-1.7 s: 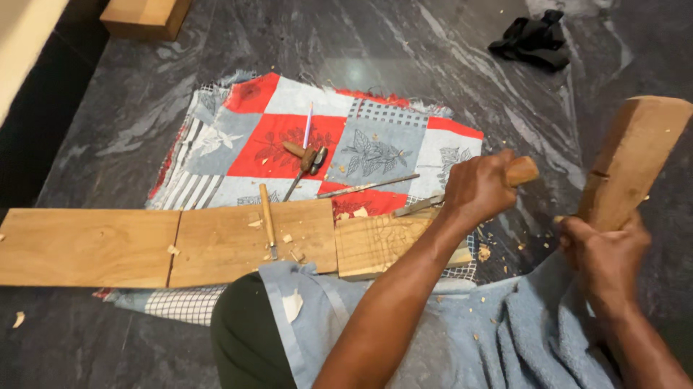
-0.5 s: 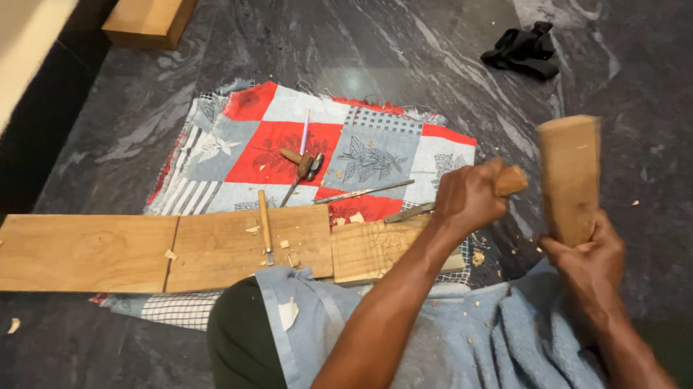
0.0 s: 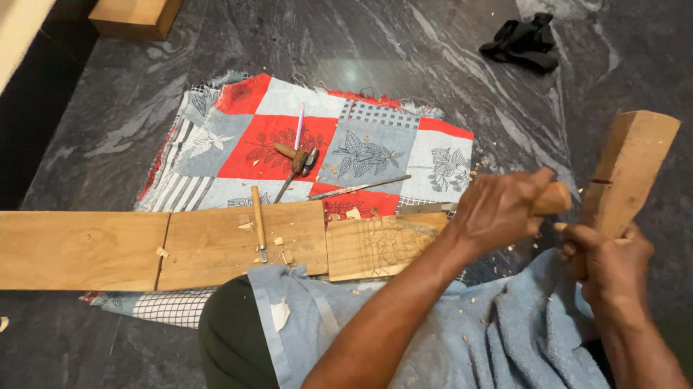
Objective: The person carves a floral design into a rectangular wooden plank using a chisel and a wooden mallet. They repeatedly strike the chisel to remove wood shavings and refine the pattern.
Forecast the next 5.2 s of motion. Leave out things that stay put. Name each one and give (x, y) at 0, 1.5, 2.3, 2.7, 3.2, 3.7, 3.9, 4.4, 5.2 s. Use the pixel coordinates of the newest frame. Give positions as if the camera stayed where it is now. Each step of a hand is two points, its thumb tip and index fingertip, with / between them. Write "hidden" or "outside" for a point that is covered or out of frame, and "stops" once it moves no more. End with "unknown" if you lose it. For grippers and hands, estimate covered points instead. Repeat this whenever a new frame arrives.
large chisel with thick wooden handle: (484, 203) (473, 190) (470, 195) (469, 197) (465, 199) (394, 135) (391, 137) (336, 154) (344, 154)
wooden block mallet: (620, 186) hidden (632, 166) (630, 175) (584, 195) (577, 189) (571, 188) (566, 189) (562, 188)
left hand: (541, 210)/(541, 187) (512, 182)/(514, 159) (512, 187)/(511, 170) (505, 193)/(509, 174) (505, 201)/(515, 179) (442, 113)/(430, 90) (424, 108)/(418, 89) (325, 97)/(333, 103) (341, 102)/(343, 95)
right hand: (564, 226)/(586, 218) (589, 215)/(615, 201) (576, 233)/(599, 210) (590, 227)/(603, 241) (564, 247)/(591, 226) (538, 239)/(560, 223) (533, 237)/(555, 222) (531, 238)/(551, 222) (525, 237)/(550, 217)

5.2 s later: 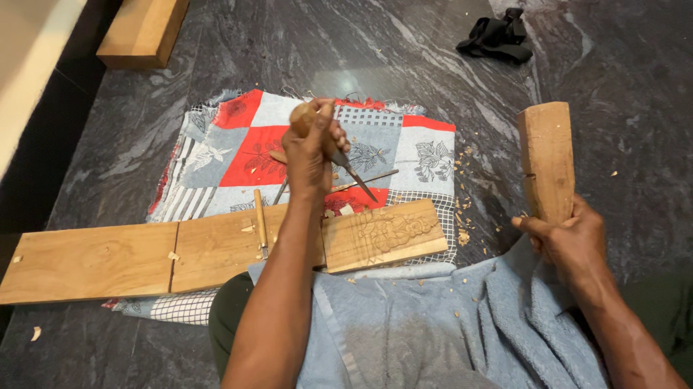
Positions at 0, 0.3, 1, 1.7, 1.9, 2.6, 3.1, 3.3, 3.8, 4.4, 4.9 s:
large chisel with thick wooden handle: (336, 156) (382, 150) (461, 195) (452, 181) (464, 189) (464, 189) (464, 193) (463, 197) (482, 201) (459, 188) (456, 186)
wooden block mallet: (549, 171) (547, 172) (556, 173) (639, 158) (645, 164) (639, 165) (611, 160) (592, 171) (585, 183) (617, 172) (665, 194)
left hand: (327, 108)/(330, 102) (425, 124)/(411, 102) (512, 185)/(499, 168) (492, 164)/(482, 149) (506, 184)/(500, 163) (503, 182)/(498, 165) (505, 185)/(500, 169) (504, 196)/(506, 177) (541, 220)/(535, 199) (495, 178)/(492, 165) (494, 175)/(490, 163)
right hand: (518, 222)/(541, 200) (517, 219)/(537, 203) (523, 223)/(544, 210) (582, 186)/(600, 204) (614, 171)/(619, 205) (575, 199)/(598, 201) (552, 226)/(571, 210) (548, 237)/(574, 219) (550, 234)/(565, 215) (568, 232)/(594, 224) (621, 215)/(624, 243)

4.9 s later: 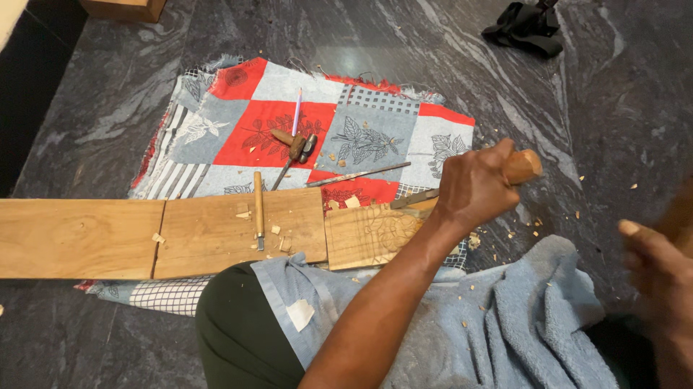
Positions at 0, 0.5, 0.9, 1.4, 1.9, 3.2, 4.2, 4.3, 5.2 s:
large chisel with thick wooden handle: (466, 184) (466, 186) (466, 188) (464, 189) (459, 193) (475, 183) (478, 181) (477, 181) (471, 169)
wooden block mallet: (678, 211) (669, 168) (615, 170) (559, 196) (581, 196) (582, 199) (584, 194) (582, 193) (577, 123)
left hand: (507, 176)/(505, 163) (504, 180)/(507, 164) (506, 187)/(508, 167) (506, 192)/(509, 173) (501, 196)/(504, 183) (538, 174)/(520, 163) (534, 176)/(525, 157) (532, 173)/(520, 158) (514, 156)/(514, 126)
right hand: (630, 228)/(627, 256) (605, 196)/(614, 210) (581, 221)/(582, 232) (536, 250)/(552, 232) (534, 237)/(552, 231) (536, 237)/(554, 232) (535, 233)/(555, 230) (536, 234)/(554, 227) (612, 188)/(633, 187)

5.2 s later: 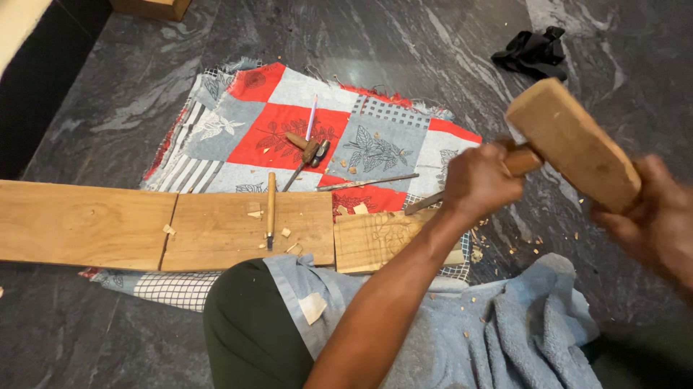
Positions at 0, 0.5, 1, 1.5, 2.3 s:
large chisel with thick wooden handle: (474, 185) (475, 185) (469, 189) (468, 216) (479, 193)
wooden block mallet: (577, 148) (678, 165) (570, 176) (632, 205) (623, 203)
left hand: (517, 176)/(518, 147) (513, 179)/(511, 162) (509, 183)/(508, 169) (509, 234)/(524, 227) (545, 182)/(522, 169)
right hand: (608, 213)/(628, 213) (610, 206)/(623, 210) (582, 222)/(600, 207) (576, 245)/(590, 248) (568, 248)/(591, 239)

